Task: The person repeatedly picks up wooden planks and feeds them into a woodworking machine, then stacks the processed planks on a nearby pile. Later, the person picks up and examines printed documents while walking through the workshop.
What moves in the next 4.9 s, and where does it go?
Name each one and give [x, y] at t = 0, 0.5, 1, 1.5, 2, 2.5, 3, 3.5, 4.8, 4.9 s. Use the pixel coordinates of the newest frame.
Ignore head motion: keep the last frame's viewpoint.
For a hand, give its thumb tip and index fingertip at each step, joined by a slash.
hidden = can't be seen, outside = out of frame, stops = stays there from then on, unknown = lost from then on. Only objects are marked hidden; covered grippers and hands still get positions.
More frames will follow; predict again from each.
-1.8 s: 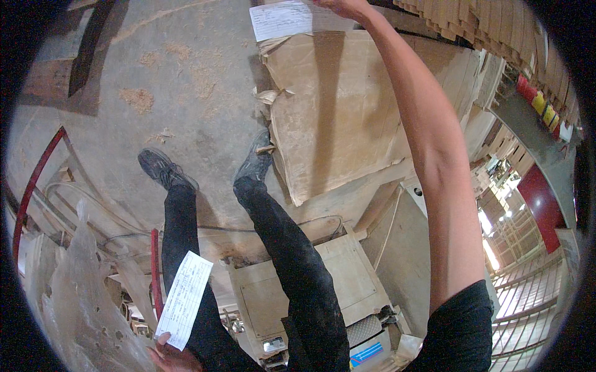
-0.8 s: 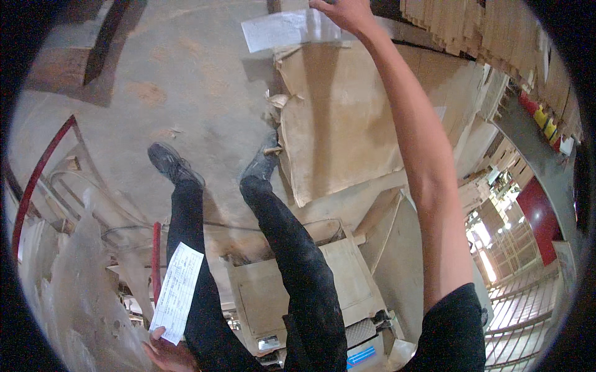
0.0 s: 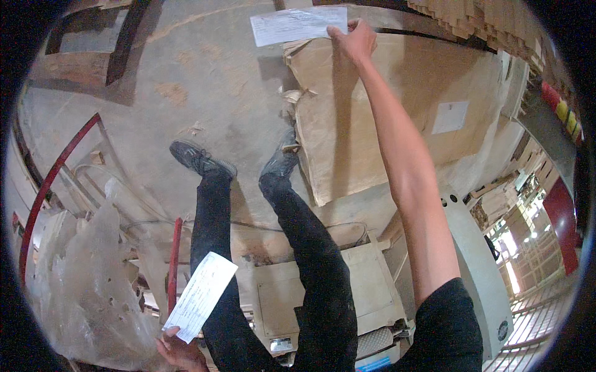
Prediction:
white printed paper slip: [200, 296] [194, 297] [196, 296] [196, 296] [200, 298] [200, 299] [209, 331] hidden hidden hidden
creased white paper slip: [298, 24] [289, 22] [288, 29] [291, 38] [286, 45] [290, 47] [253, 27] [253, 27] hidden hidden
left hand: [155, 339]/[171, 331] [159, 343]/[167, 329] [158, 339]/[173, 334] [158, 340]/[173, 333] [157, 340]/[175, 334] [157, 341]/[174, 336] [166, 360]/[188, 357] unknown
right hand: [326, 29]/[352, 23] [324, 31]/[339, 26] [329, 33]/[332, 27] [328, 32]/[333, 28] [333, 33]/[339, 27] [336, 34]/[343, 32] [272, 224]/[266, 210] unknown

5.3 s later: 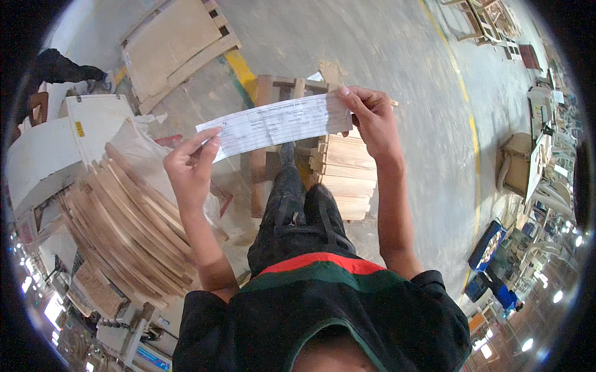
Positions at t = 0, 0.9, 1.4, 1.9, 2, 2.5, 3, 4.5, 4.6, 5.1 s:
white printed paper slip: [276, 124] outside hidden hidden hidden hidden hidden hidden hidden [27, 123]
left hand: [213, 140]/[213, 129] outside unknown

